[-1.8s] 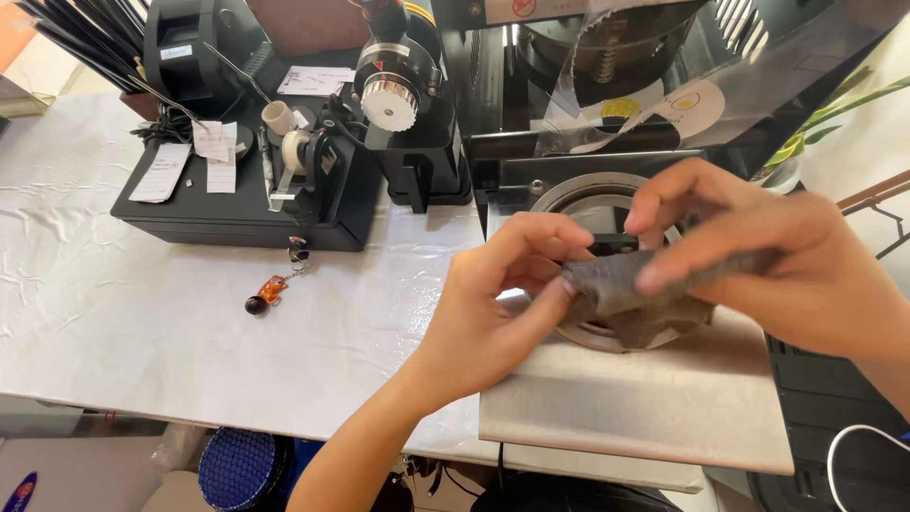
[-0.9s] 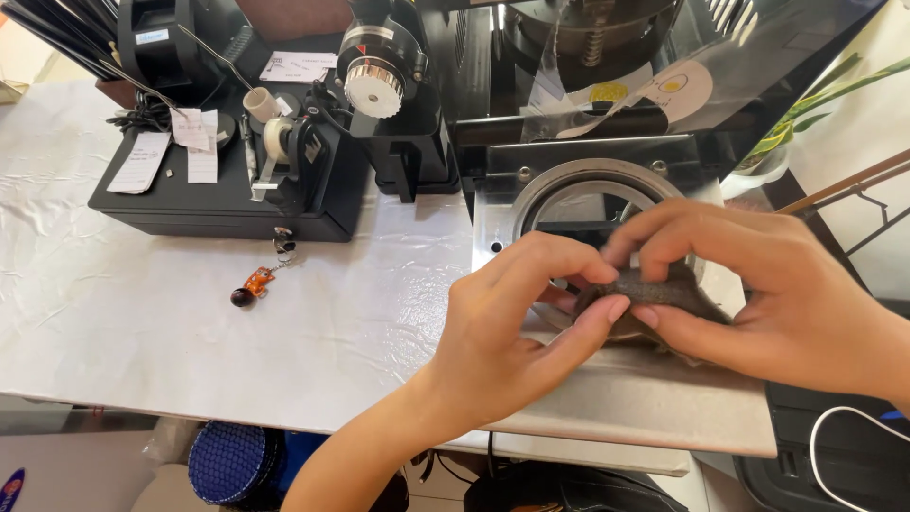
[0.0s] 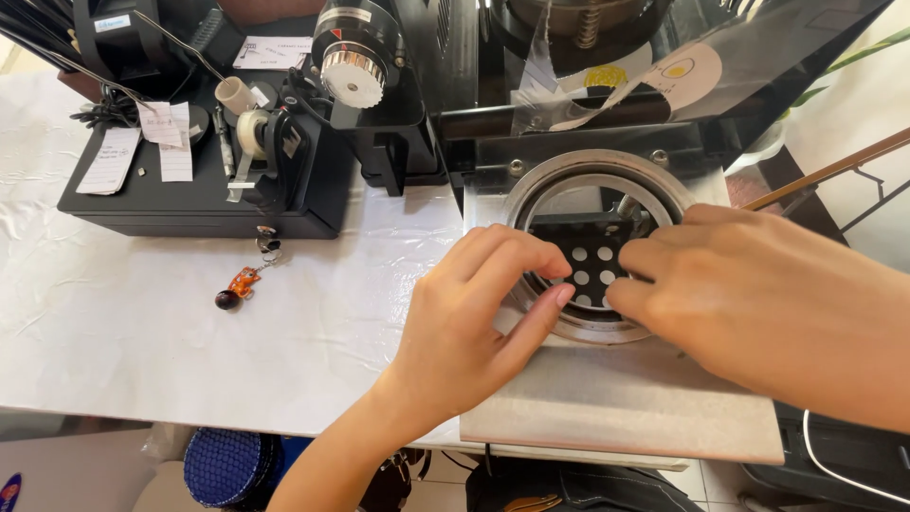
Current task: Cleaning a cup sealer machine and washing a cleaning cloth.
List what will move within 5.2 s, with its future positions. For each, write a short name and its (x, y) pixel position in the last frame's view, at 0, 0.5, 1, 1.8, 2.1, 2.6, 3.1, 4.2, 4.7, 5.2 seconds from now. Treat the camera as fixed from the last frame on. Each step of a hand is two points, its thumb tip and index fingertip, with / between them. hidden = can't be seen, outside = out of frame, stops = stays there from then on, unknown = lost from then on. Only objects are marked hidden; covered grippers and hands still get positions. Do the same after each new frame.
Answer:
gray cleaning cloth: hidden hidden hidden (643, 305) (641, 325) (622, 328) (530, 234) (555, 269) (630, 335) (553, 288)
left hand: (561, 288)/(553, 271) (542, 279)/(541, 261) (522, 270)/(518, 255) (594, 329)/(583, 313) (587, 332)/(571, 299) (480, 249)/(484, 215) (478, 261)/(479, 202) (478, 287)/(489, 207) (472, 285)/(490, 199) (480, 283)/(493, 207)
right hand: (674, 323)/(643, 302) (686, 331)/(624, 305) (617, 340)/(586, 304) (638, 344)/(614, 290) (651, 362)/(622, 309) (616, 349)/(602, 319) (503, 252)/(519, 217) (539, 294)/(541, 248) (632, 358)/(606, 316) (545, 309)/(550, 263)

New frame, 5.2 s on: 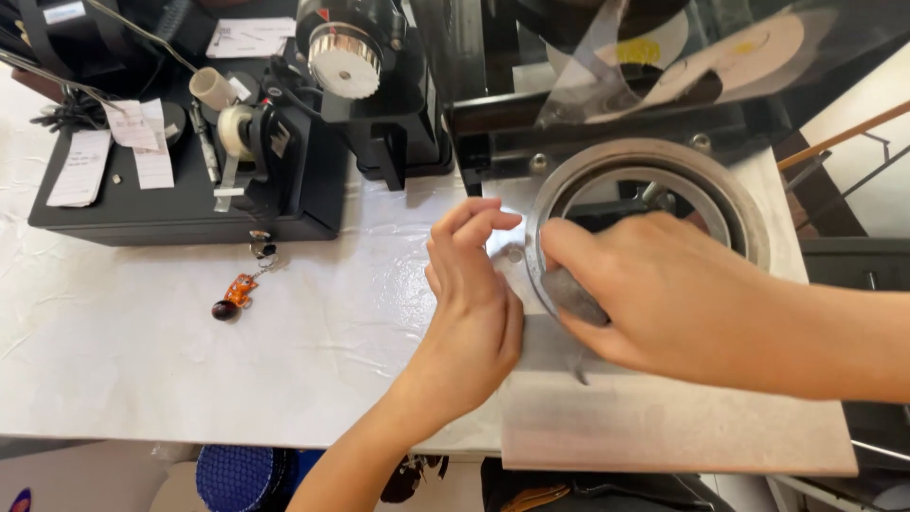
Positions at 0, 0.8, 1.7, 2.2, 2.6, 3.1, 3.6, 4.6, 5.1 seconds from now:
gray cleaning cloth: (574, 296) (591, 340) (722, 270) (697, 238) (676, 212) (648, 176) (570, 255) (764, 271) (725, 381)
left hand: (495, 294)/(508, 215) (484, 294)/(493, 208) (602, 340)/(610, 283) (679, 378)/(641, 300) (689, 410)/(640, 303) (663, 415)/(623, 353) (613, 407)/(538, 384) (520, 345)/(475, 327) (647, 364)/(692, 327)
right hand: (567, 319)/(570, 269) (612, 340)/(588, 306) (790, 303)/(743, 287) unknown

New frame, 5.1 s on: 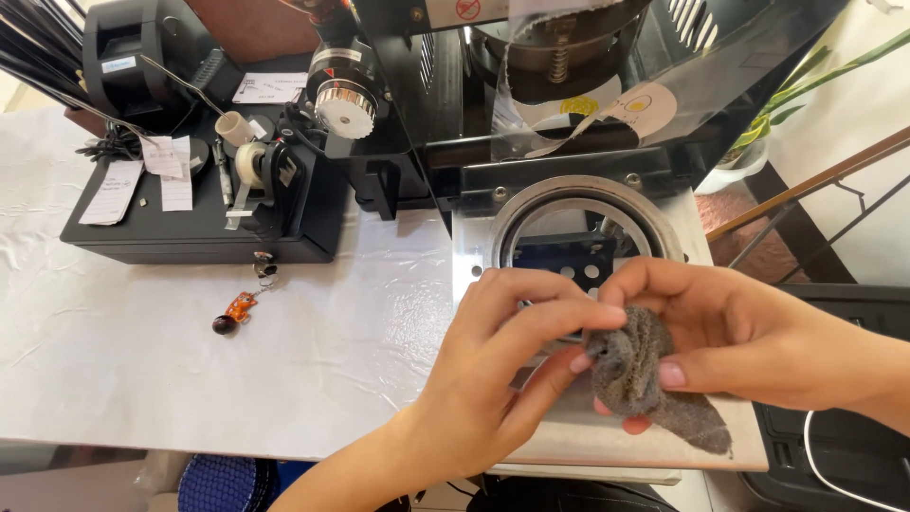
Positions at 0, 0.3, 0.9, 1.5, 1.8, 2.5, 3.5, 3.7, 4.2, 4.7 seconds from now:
gray cleaning cloth: (643, 373) (636, 339) (725, 285) (724, 286) (721, 291) (668, 267) (762, 226) (781, 260) (725, 299) (727, 292)
left hand: (578, 357)/(604, 320) (567, 350)/(549, 298) (434, 271)/(419, 244) (423, 284)/(426, 270) (461, 295)/(471, 274) (549, 299)/(550, 256) (705, 279)/(699, 259) (723, 315)/(714, 298) (549, 313)/(563, 268) (538, 332)/(537, 301)
right hand: (656, 370)/(600, 325) (677, 341)/(632, 289) (757, 232)/(752, 217) (741, 304)/(722, 261) (731, 348)/(705, 264) (698, 302)/(677, 205) (770, 276)/(710, 160) (806, 281)/(784, 160) (708, 309)/(676, 298) (679, 277)/(658, 272)

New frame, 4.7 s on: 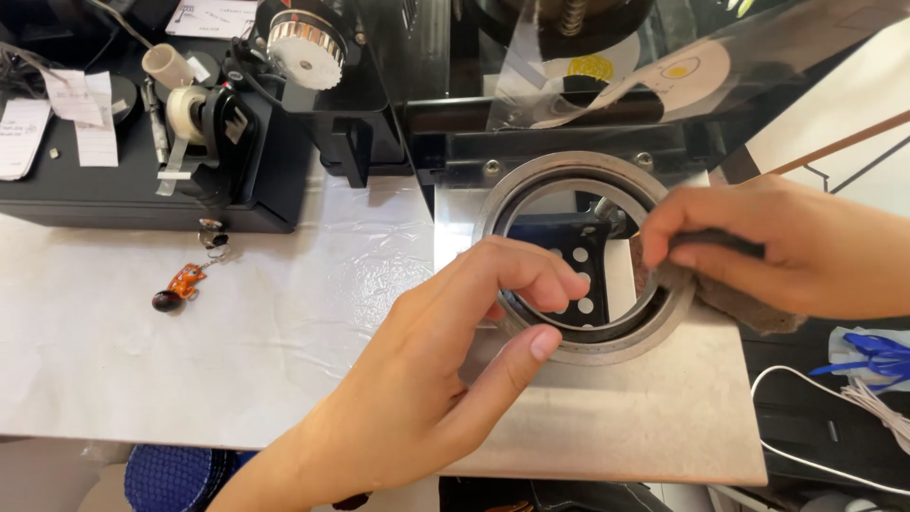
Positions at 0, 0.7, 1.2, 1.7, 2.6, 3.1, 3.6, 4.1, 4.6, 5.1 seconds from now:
gray cleaning cloth: (732, 284) (745, 287) (764, 269) (713, 245) (718, 257) (665, 314) (675, 288) (678, 278) (662, 325) (697, 362)
left hand: (549, 340)/(549, 301) (690, 341)/(660, 284) (685, 266)/(662, 222) (592, 275)/(563, 233) (572, 290)/(550, 255) (564, 291)/(541, 255) (561, 291)/(542, 256) (537, 294)/(517, 264) (514, 293)/(507, 278) (515, 290)/(508, 276)
right hand: (682, 266)/(659, 259) (713, 313)/(714, 269) (728, 252)/(703, 231) (736, 291)/(666, 268) (726, 316)/(667, 292) (666, 344)/(644, 324) (669, 369)/(647, 333) (628, 364)/(621, 341) (606, 348)/(596, 333) (674, 375)/(661, 346)

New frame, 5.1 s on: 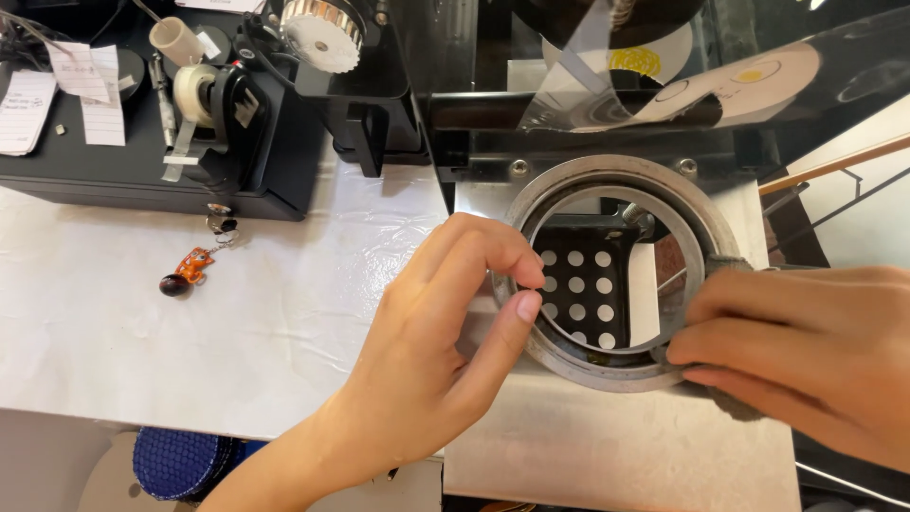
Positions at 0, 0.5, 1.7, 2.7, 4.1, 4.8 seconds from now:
gray cleaning cloth: (718, 377) (705, 340) (597, 391) hidden (533, 226) (849, 305)
left hand: (529, 298)/(522, 284) (535, 302)/(533, 286) (475, 278)/(480, 261) (429, 290)/(420, 276) (417, 302)/(409, 295) (457, 324)/(464, 318)
right hand: (692, 389)/(680, 356) (677, 404)/(658, 362) (570, 359)/(546, 325) (552, 343)/(533, 302) (569, 300)/(516, 263) (818, 276)/(811, 242)

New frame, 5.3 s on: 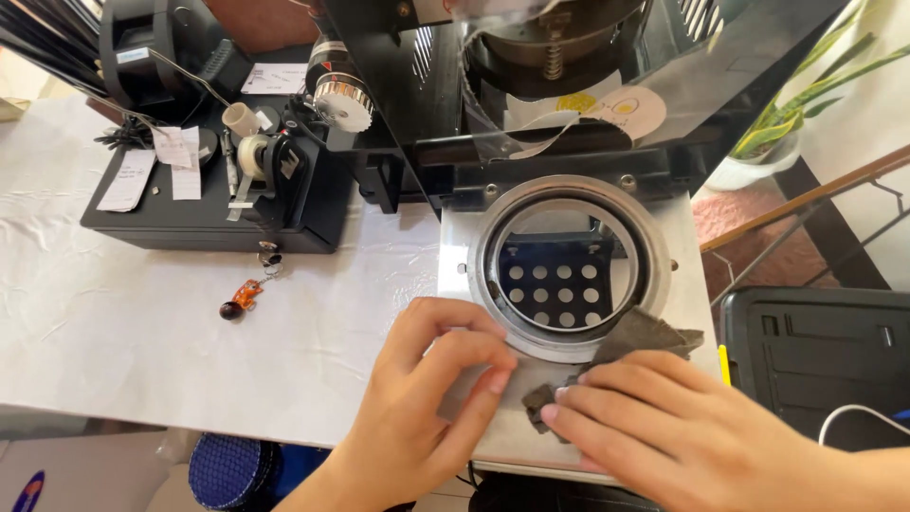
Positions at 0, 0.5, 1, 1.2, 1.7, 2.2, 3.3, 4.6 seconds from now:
gray cleaning cloth: (619, 363) (602, 433) stops
white paper slip: (127, 181) (127, 181) (127, 181) (127, 181) (127, 181) (127, 181) (130, 186) (569, 293)
left hand: (497, 372)/(498, 356) (494, 406)/(492, 389) (259, 318)/(251, 310) (250, 292)/(252, 287) (141, 206)/(127, 195) (138, 201)/(135, 201) (120, 206)/(119, 203) (556, 354)/(520, 310)
right hand: (601, 465)/(560, 413) (649, 470)/(609, 422) (564, 363)/(507, 332) (511, 381)/(443, 348) (258, 283)/(237, 268) (181, 208)/(183, 199) (141, 182)/(140, 181) (601, 314)/(550, 240)

